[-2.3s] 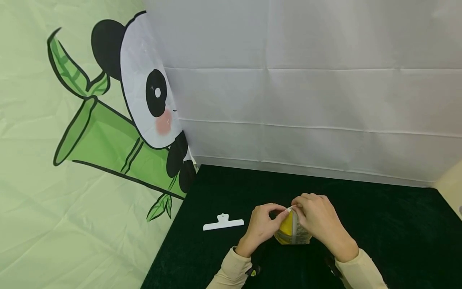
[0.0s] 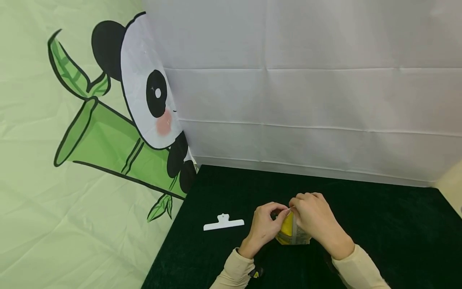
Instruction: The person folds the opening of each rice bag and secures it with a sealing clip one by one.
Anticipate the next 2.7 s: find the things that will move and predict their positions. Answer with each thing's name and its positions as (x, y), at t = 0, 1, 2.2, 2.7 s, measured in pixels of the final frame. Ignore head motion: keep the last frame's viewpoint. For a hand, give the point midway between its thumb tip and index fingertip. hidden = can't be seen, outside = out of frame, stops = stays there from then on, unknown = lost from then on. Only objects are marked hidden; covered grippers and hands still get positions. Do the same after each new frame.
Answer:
yellow and white rice bag: (292, 230) (291, 230) (298, 222) (293, 225)

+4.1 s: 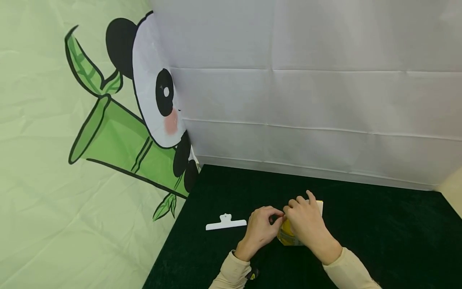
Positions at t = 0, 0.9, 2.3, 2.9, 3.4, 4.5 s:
yellow and white rice bag: (290, 232) (291, 232) (306, 239) (306, 235) (302, 238) (298, 237)
left hand: (277, 216) (278, 216) (287, 221) (282, 219) (273, 219) (252, 213)
right hand: (282, 216) (282, 217) (297, 224) (296, 221) (294, 223) (289, 223)

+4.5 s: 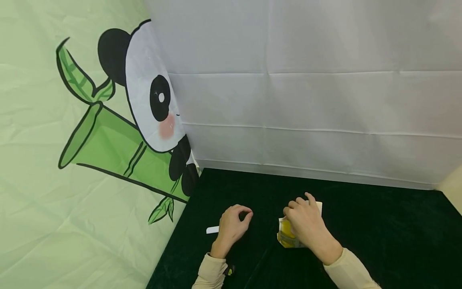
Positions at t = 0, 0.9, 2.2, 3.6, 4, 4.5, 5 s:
white sealing clip: (215, 230) (215, 230) (230, 227) (230, 228) (225, 232) (225, 235) (229, 234)
left hand: (246, 212) (230, 215) (226, 217) (220, 222) (220, 223) (222, 228) (223, 229)

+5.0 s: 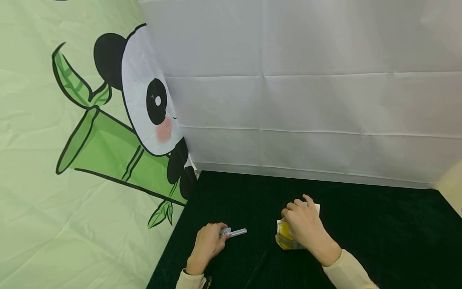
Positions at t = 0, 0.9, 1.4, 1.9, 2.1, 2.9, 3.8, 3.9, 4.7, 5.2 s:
white sealing clip: (229, 234) (233, 236) (237, 236) (243, 235) (243, 235) (247, 233) (250, 232) (251, 232) (258, 230) (261, 231)
left hand: (223, 231) (227, 231) (231, 231) (235, 229) (236, 230) (239, 228) (242, 226) (243, 226) (250, 225) (253, 226)

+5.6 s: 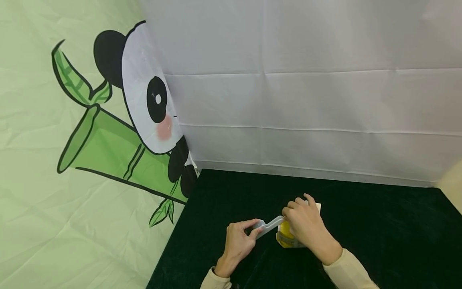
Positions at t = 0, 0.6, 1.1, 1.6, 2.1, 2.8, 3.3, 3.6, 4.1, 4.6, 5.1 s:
yellow and white rice bag: (288, 234) (289, 233) (295, 230) (297, 228) stops
white sealing clip: (263, 228) (264, 228) (264, 228) (264, 228) (263, 228) (264, 227) (266, 226) (267, 225) (268, 223) stops
right hand: (279, 218) (278, 215) (287, 203) (297, 201) (299, 212) (295, 228) stops

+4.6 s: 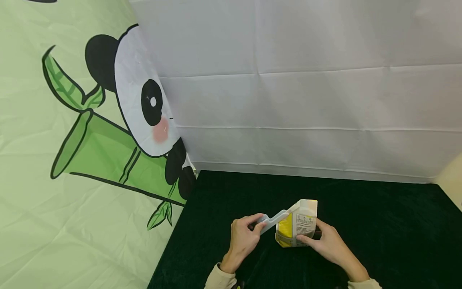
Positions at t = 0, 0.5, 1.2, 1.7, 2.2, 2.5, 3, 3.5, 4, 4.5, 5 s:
white sealing clip: (268, 222) (269, 222) (270, 222) (272, 221) (273, 219) (274, 219) (275, 219) (276, 218) (279, 216) (281, 215) (283, 213)
left hand: (259, 218) (260, 218) (261, 217) (263, 216) (264, 215) (264, 215) (265, 214) (266, 213) (268, 212) (271, 211) (273, 208)

